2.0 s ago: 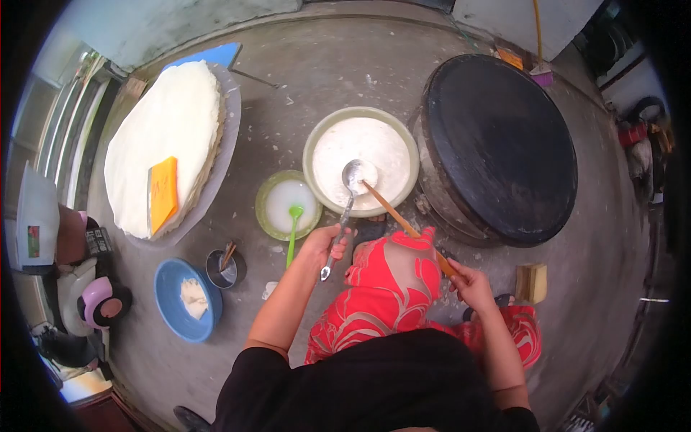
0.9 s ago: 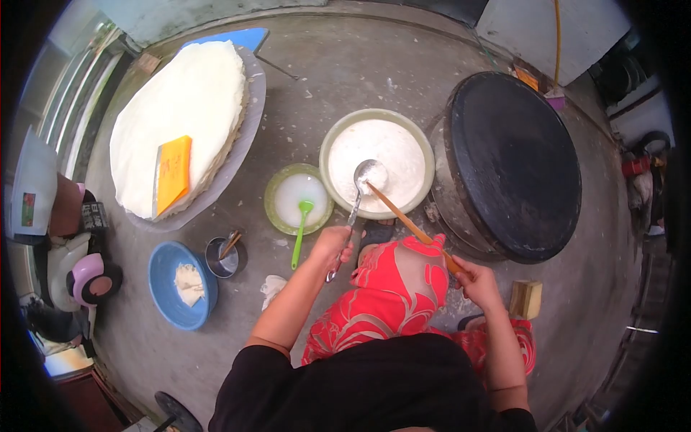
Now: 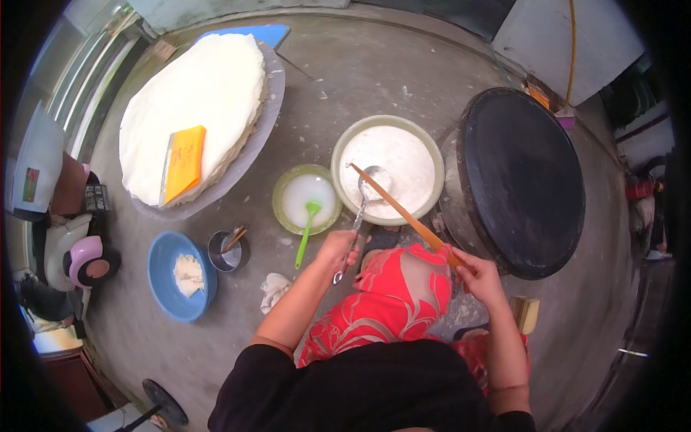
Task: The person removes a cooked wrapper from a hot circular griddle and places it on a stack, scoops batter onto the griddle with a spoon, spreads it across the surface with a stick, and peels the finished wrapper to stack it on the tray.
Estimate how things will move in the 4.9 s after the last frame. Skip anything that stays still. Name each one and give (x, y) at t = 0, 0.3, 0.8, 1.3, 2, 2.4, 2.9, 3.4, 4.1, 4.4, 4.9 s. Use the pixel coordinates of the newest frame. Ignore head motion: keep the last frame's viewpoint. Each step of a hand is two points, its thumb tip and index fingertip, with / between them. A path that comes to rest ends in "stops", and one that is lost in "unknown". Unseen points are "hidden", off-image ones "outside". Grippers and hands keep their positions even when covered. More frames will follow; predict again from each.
metal serving spoon: (358, 219) (360, 221) (361, 217) (363, 191) (391, 197) (384, 216) (388, 184) (381, 211) (383, 196) (403, 188) (365, 213)
long wooden spreading stick: (411, 220) (375, 204) (388, 197) (472, 246) (479, 250) (478, 253) (480, 253) (479, 253) (493, 242) stops
left hand: (355, 232)/(358, 238) (358, 232)/(363, 238) (359, 228)/(366, 238) (354, 218)/(350, 216) (380, 214)/(372, 217) (373, 229)/(374, 235) (376, 213)/(368, 211) (371, 222)/(364, 226) (365, 223)/(375, 226) (390, 206)/(398, 205) (353, 232)/(360, 226)
right hand: (460, 269)/(454, 250) (409, 225)/(397, 207) (435, 222)/(430, 206) (485, 312)/(491, 306) (486, 315)/(491, 309) (486, 318)/(491, 311) (488, 319)/(493, 312) (487, 317)/(492, 310) (494, 318)/(497, 313) stops

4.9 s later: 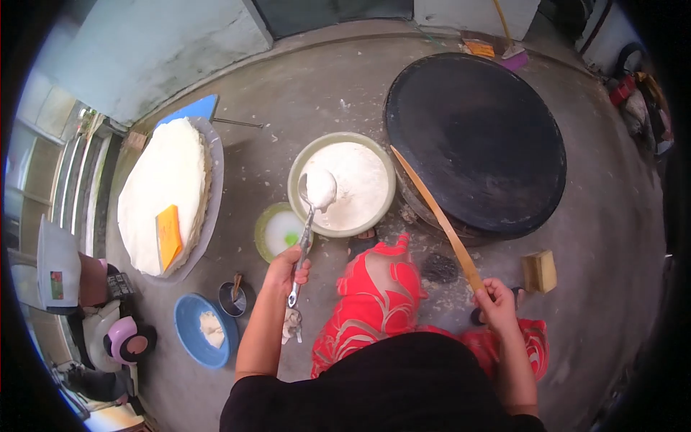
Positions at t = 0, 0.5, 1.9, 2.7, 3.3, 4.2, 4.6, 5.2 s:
metal serving spoon: (307, 233) (339, 121) (406, 106) (366, 101) (337, 206) stops
long wooden spreading stick: (445, 222) (470, 183) (479, 142) (455, 114) (463, 113) (454, 104) (458, 114) (484, 120)
left hand: (301, 253)/(308, 245) (331, 150)/(340, 139) (411, 120)/(405, 109) (358, 122)/(379, 104) (331, 221)/(341, 211) stops
right hand: (476, 294)/(477, 284) (499, 258)/(503, 233) (501, 189)/(500, 166) (477, 156)/(475, 131) (479, 154)/(478, 133) (467, 140)/(469, 120) (483, 151)/(483, 130) (490, 154)/(496, 133)

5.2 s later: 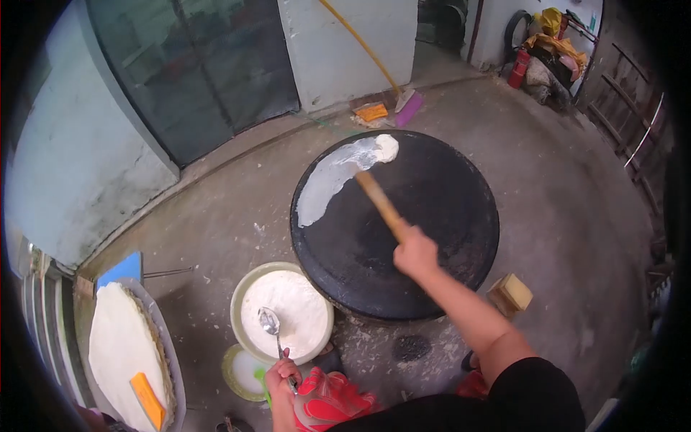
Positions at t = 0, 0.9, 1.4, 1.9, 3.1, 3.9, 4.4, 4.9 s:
metal serving spoon: (280, 348) (281, 346) (275, 351) (255, 362) (276, 361) (275, 366) (273, 369) (266, 373)
long wooden spreading stick: (389, 213) (439, 186) (457, 198) (462, 192) (419, 213) (402, 236) (392, 243) (380, 276)
left hand: (282, 359)/(285, 350) (282, 360)/(286, 351) (278, 361)/(281, 351) (257, 376)/(262, 363) (275, 376)/(284, 365) (272, 378)/(280, 368) (271, 381)/(280, 370) unknown
right hand: (406, 245)/(406, 219) (440, 226)/(448, 200) (464, 237)/(472, 215) (476, 209)/(469, 200) (434, 226)/(429, 218) (429, 250)/(422, 243) (412, 258)/(406, 248) (406, 294)/(399, 285)

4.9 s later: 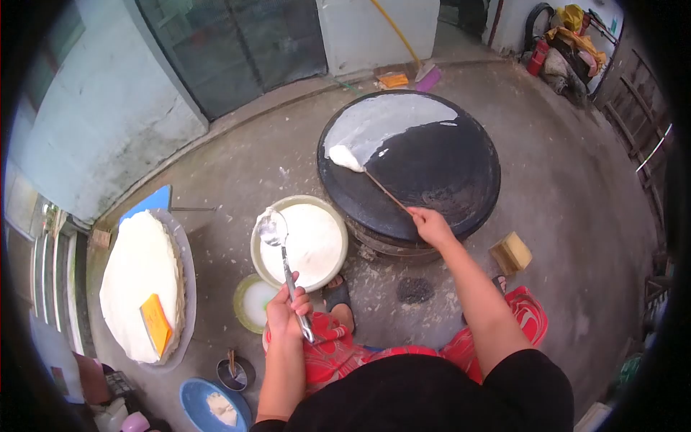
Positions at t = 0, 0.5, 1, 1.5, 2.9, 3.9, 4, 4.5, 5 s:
metal serving spoon: (284, 273) (276, 277) (266, 280) (266, 283) (274, 284) (287, 279) (290, 279) (301, 276) (311, 269)
long wooden spreading stick: (393, 198) (372, 207) (333, 218) (333, 222) (363, 256) (439, 260) (415, 259) (463, 245) (493, 228)
right hand: (415, 215)/(409, 208) (380, 252)/(386, 230) (334, 247)/(342, 218) (330, 241)/(340, 212) (365, 284)/(379, 255) (437, 275)/(445, 252) (423, 282)/(423, 263) (467, 274)/(465, 255) (499, 254)/(498, 236)

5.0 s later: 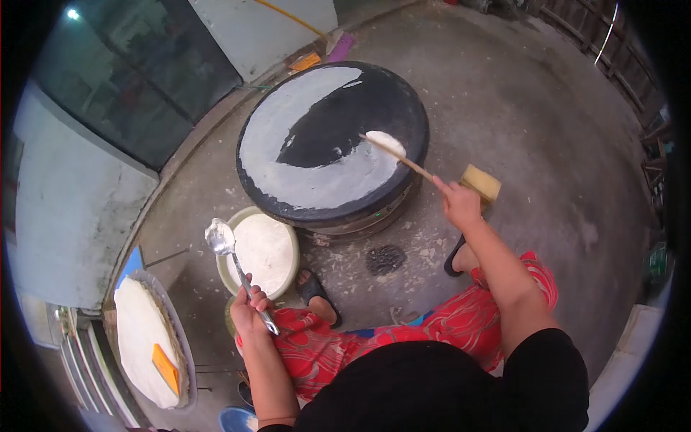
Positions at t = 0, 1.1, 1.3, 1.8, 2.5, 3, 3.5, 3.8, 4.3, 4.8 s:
metal serving spoon: (243, 278) (254, 252) (256, 249) (259, 241) (261, 238) (256, 250) (250, 259) (247, 263) stops
long wooden spreading stick: (423, 173) (423, 135) (424, 102) (398, 88) (396, 89) (376, 101) (356, 117) (349, 121) (346, 119) (324, 146)
left hand: (241, 287)/(247, 275) (250, 263)/(259, 252) (253, 260)/(261, 249) (256, 255)/(264, 243) (259, 251)/(267, 239) (253, 264)/(261, 251) (248, 272)/(255, 260) (247, 276)/(254, 265) stops
right hand: (441, 197)/(431, 179) (452, 147)/(436, 135) (441, 113)/(427, 101) (416, 97)/(403, 88) (412, 93)/(407, 90) (388, 108)/(383, 105) (373, 128)/(368, 125) (371, 127)/(366, 124) (355, 132)/(352, 129) (344, 152)/(339, 149)

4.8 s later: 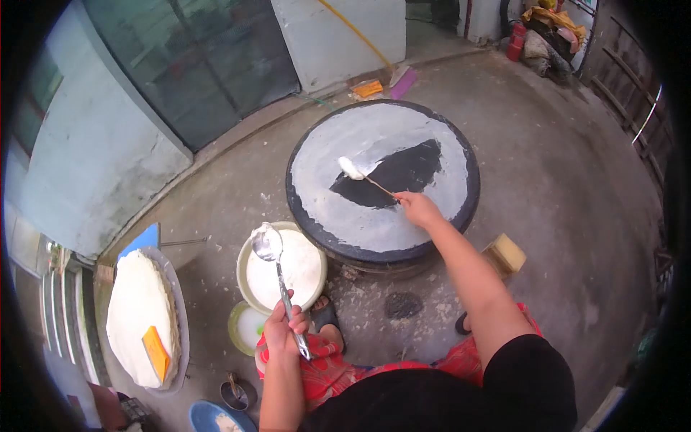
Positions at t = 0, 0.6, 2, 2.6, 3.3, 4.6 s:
long wooden spreading stick: (384, 190) (427, 195) (427, 203) (461, 190) (426, 212) (401, 256)
right hand: (402, 201)/(397, 197) (431, 206)/(421, 193) (442, 230)/(440, 213) (477, 206)/(471, 200) (440, 227)/(436, 221) (422, 276)/(416, 257)

